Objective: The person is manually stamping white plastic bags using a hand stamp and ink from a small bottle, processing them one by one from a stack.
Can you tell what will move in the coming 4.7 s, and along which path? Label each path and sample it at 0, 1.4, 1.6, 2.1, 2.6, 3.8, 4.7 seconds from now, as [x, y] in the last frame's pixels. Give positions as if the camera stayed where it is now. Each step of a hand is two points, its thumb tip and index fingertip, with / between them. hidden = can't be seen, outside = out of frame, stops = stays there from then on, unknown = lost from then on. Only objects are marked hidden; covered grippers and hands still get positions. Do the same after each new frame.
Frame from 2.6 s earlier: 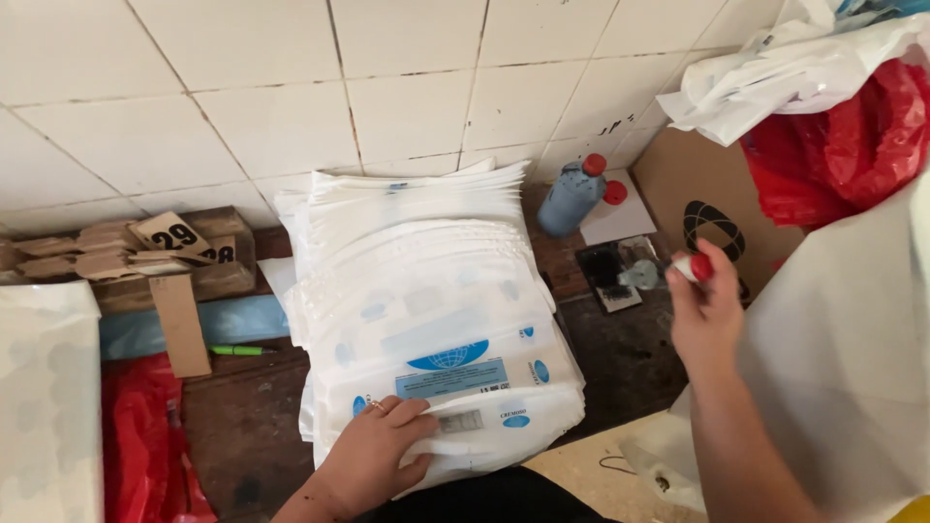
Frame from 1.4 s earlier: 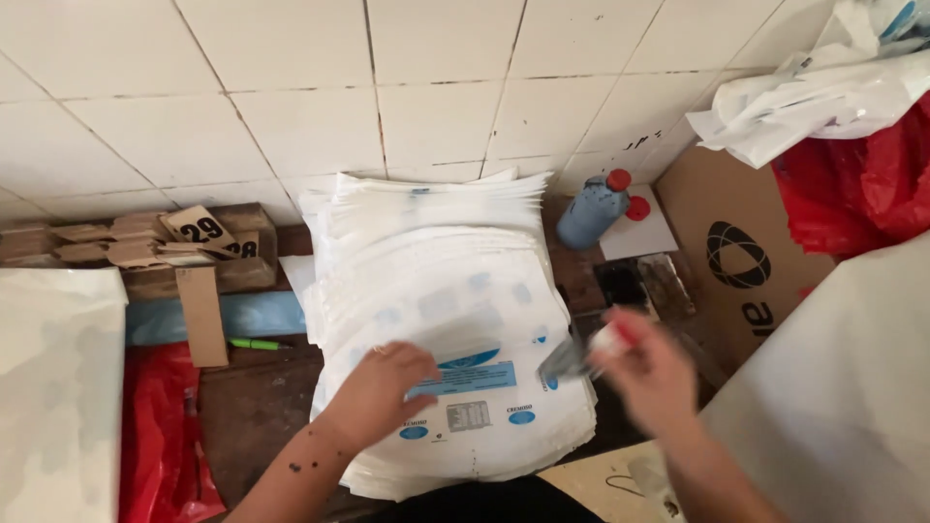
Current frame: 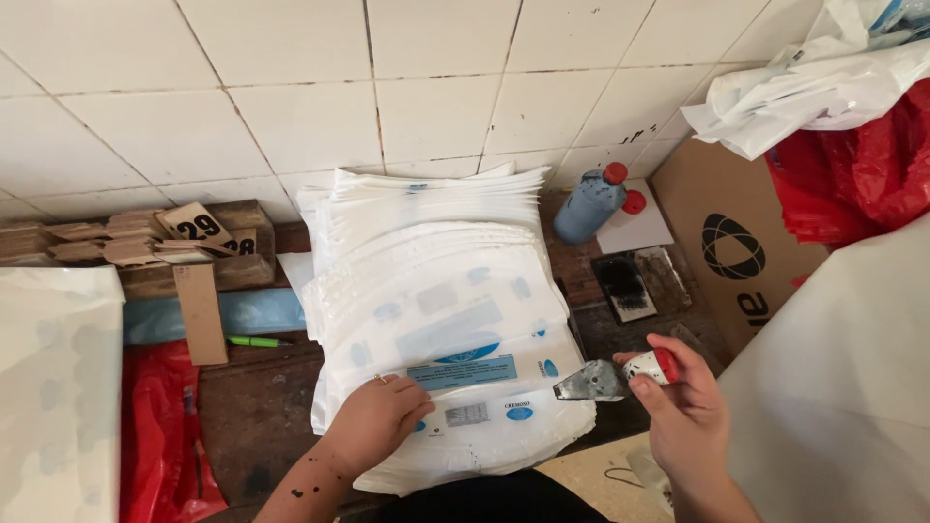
hand stamp with red-topped handle: [618, 375] [558, 356] [582, 362] [605, 364] [611, 369] [540, 349] [585, 376]
white plastic bag with blue print: [462, 407] [462, 402] [464, 398] [463, 406] [465, 387] [464, 383] [464, 373]
left hand: [430, 407]/[423, 412] [437, 450]/[443, 403] [442, 444]/[444, 412] [441, 425]/[445, 417] [446, 415]/[431, 424] [439, 450]/[442, 427] [443, 412]/[421, 420]
right hand: [638, 381]/[652, 342] [567, 356]/[576, 322] [595, 361]/[604, 330] [624, 366]/[636, 332] [628, 373]/[641, 338] [545, 346]/[556, 311] [599, 382]/[614, 345]

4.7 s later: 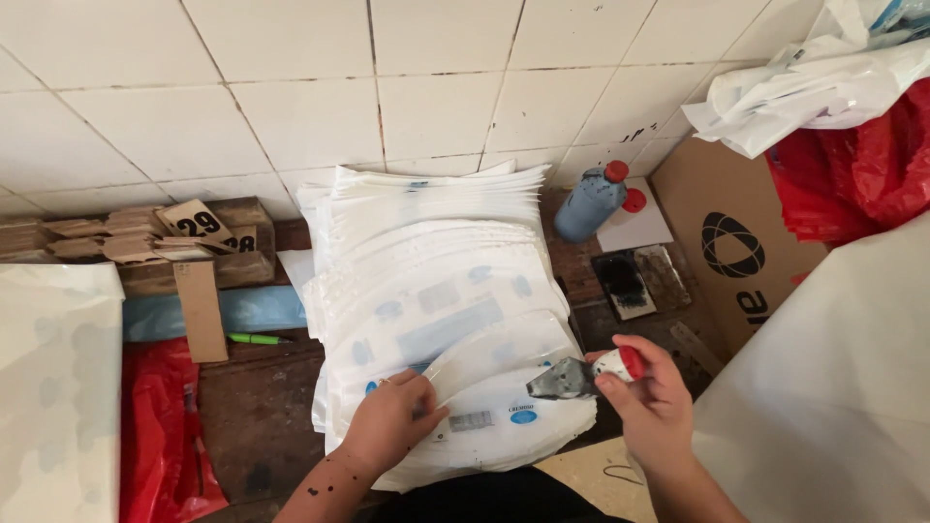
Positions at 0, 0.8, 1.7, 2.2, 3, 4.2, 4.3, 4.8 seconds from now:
hand stamp with red-topped handle: [587, 373] [612, 364] [515, 386] [575, 332] [510, 387] [636, 253] [635, 252] [650, 308]
white plastic bag with blue print: [465, 370] [466, 367] [452, 305] hidden hidden hidden hidden hidden
white plastic bag with blue print: hidden hidden [462, 405] [462, 403] [450, 318] hidden hidden hidden
left hand: [444, 409]/[423, 417] [456, 411]/[416, 427] [402, 315]/[394, 284] [418, 418]/[417, 417] [369, 321]/[372, 306] [414, 416]/[410, 426] [418, 418]/[415, 420] [428, 419]/[415, 414]
right hand: [601, 379]/[616, 343] [640, 359]/[643, 332] [509, 402]/[518, 372] [590, 329]/[600, 301] [502, 395]/[516, 368] [639, 252]/[647, 228] [639, 251]/[650, 225] [673, 314]/[688, 281]

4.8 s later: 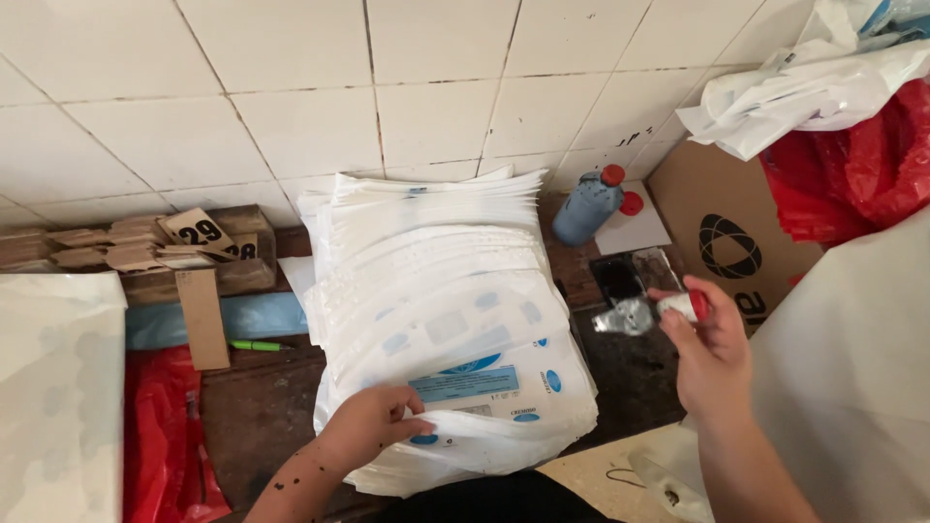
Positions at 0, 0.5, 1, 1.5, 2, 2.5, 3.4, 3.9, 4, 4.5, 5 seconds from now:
hand stamp with red-topped handle: [650, 312] [659, 358] [660, 371] [657, 378] [627, 388] [515, 402] [633, 372] [647, 370] [648, 371] [605, 384] [524, 375]
white plastic bag with blue print: [462, 410] [465, 414] [466, 414] [465, 411] [467, 415] [449, 334] hidden hidden hidden hidden hidden
white plastic bag with blue print: hidden hidden hidden hidden hidden [464, 420] [467, 418] [468, 419] [467, 418] [469, 362] [449, 330]
left hand: [431, 426]/[418, 422] [429, 442]/[423, 440] [429, 440]/[425, 439] [440, 422]/[420, 440] [444, 427]/[423, 428] [440, 392]/[446, 365] [450, 433]/[441, 437] [452, 435]/[434, 430] [452, 431]/[429, 429] [439, 379]/[436, 370] [473, 506]/[525, 456]
right hand: [672, 318]/[685, 285] [684, 365]/[696, 331] [687, 378]/[699, 342] [683, 385]/[696, 349] [652, 393]/[658, 358] [506, 414]/[520, 384] [657, 374]/[669, 344] [672, 374]/[685, 342] [674, 374]/[687, 343] [617, 394]/[629, 355] [516, 389]/[529, 355]

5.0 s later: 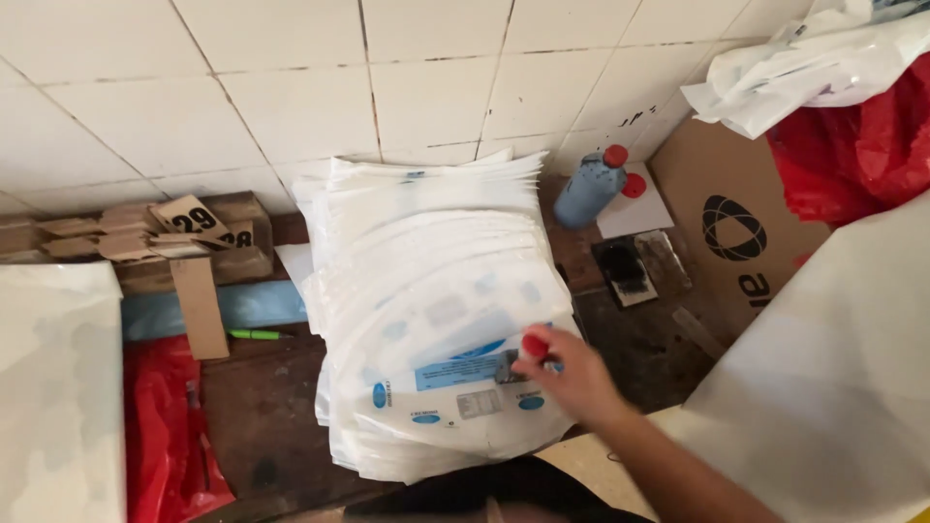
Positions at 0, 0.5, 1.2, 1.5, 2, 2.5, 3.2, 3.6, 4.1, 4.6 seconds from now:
hand stamp with red-topped handle: [522, 357] [658, 233] [641, 239] [649, 264] [540, 379] [572, 341] [519, 388] [581, 335] [517, 382] [590, 335]
white plastic bag with blue print: [462, 398] [470, 394] [466, 394] [467, 394] [451, 311] hidden hidden hidden hidden hidden
white plastic bag with blue print: hidden hidden hidden hidden [470, 403] [467, 398] [457, 318] hidden hidden hidden
white plastic bag with blue print: hidden hidden hidden hidden hidden hidden [468, 402] [470, 399] [463, 316] hidden
left hand: [470, 493]/[523, 440] [460, 446]/[428, 434] [434, 407]/[421, 418] [434, 408]/[432, 411] [414, 326]/[406, 300] [432, 422]/[428, 419] [432, 359]/[422, 325] [441, 414]/[435, 421] [451, 386]/[459, 373] [439, 410]/[437, 410]
right hand: [514, 371]/[527, 337] [663, 230]/[676, 205] [646, 237]/[660, 214] [670, 266]/[682, 237] [536, 391]/[547, 358] [584, 346]/[596, 312] [509, 401]/[521, 372] [595, 335]/[604, 303] [508, 393]/[521, 364] [611, 336]/[619, 306]

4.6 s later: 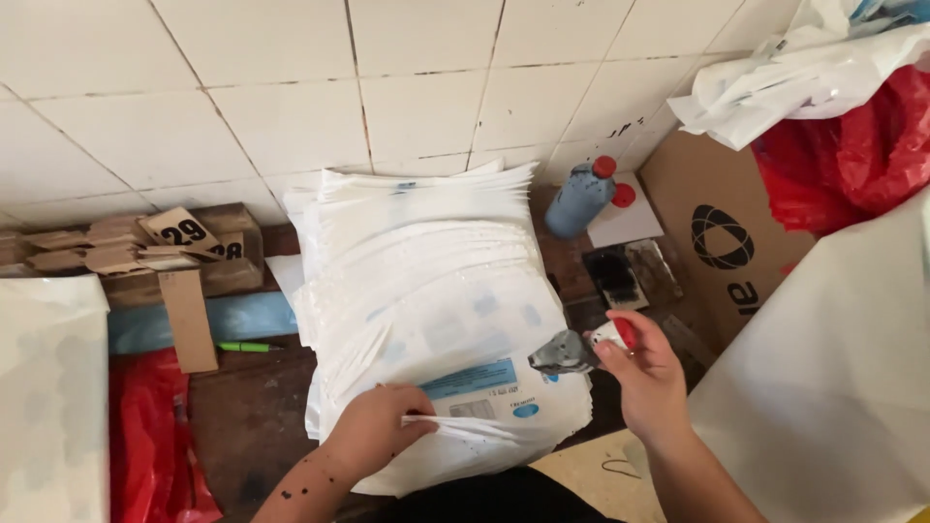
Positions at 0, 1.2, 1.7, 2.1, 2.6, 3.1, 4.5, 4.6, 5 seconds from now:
hand stamp with red-topped handle: [583, 346] [656, 253] [626, 250] [635, 246] [516, 392] [587, 354] [503, 404] [504, 396] [583, 353]
white plastic bag with blue print: [462, 407] [468, 413] [462, 327] [456, 309] hidden hidden hidden hidden hidden
white plastic bag with blue print: hidden hidden [467, 412] [467, 412] [459, 419] [460, 417] [468, 362] [469, 373] [460, 381]
left hand: [432, 423]/[431, 423] [437, 393]/[437, 387] [405, 342]/[396, 350] [444, 416]/[451, 353] [441, 470]/[450, 445] [433, 409]/[431, 405] [402, 400]/[405, 406] [420, 435]/[442, 431] [427, 441]/[439, 415]
right hand: [604, 346]/[611, 317] [665, 256]/[683, 227] [628, 252]/[636, 227] [640, 246]/[655, 223] [507, 413]/[518, 374] [603, 359]/[615, 323] [493, 417]/[507, 388] [494, 409]/[504, 380] [600, 356]/[609, 320]

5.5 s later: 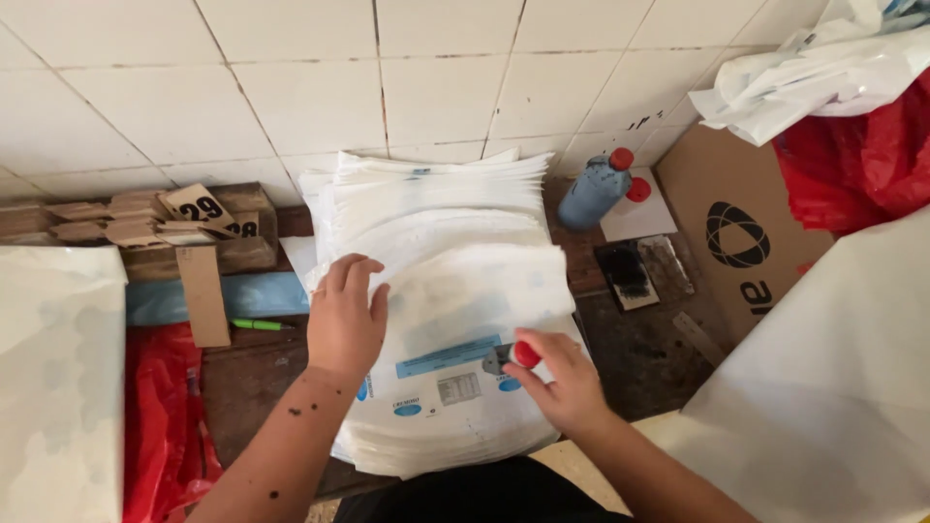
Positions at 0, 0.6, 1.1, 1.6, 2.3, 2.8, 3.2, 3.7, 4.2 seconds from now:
hand stamp with red-topped handle: [516, 354] [647, 235] [639, 246] [647, 240] [517, 359] [562, 316] [591, 340] [572, 348] [581, 352]
white plastic bag with blue print: [453, 384] [460, 379] [462, 382] [460, 378] [454, 304] hidden hidden hidden hidden
left hand: [383, 287]/[378, 269] [433, 409]/[434, 410] [427, 379]/[425, 390] [435, 400]/[425, 398] [400, 310]/[403, 299] [434, 424]/[442, 406] [442, 392]/[436, 396] [433, 395]/[433, 387] [447, 386]/[417, 385]
right hand: [508, 371]/[516, 337] [651, 234]/[664, 206] [641, 245]/[649, 222] [665, 235]/[679, 211] [514, 375]/[523, 338] [574, 316]/[585, 278] [610, 342]/[619, 305] [588, 353]/[596, 316] [599, 357]/[609, 319]

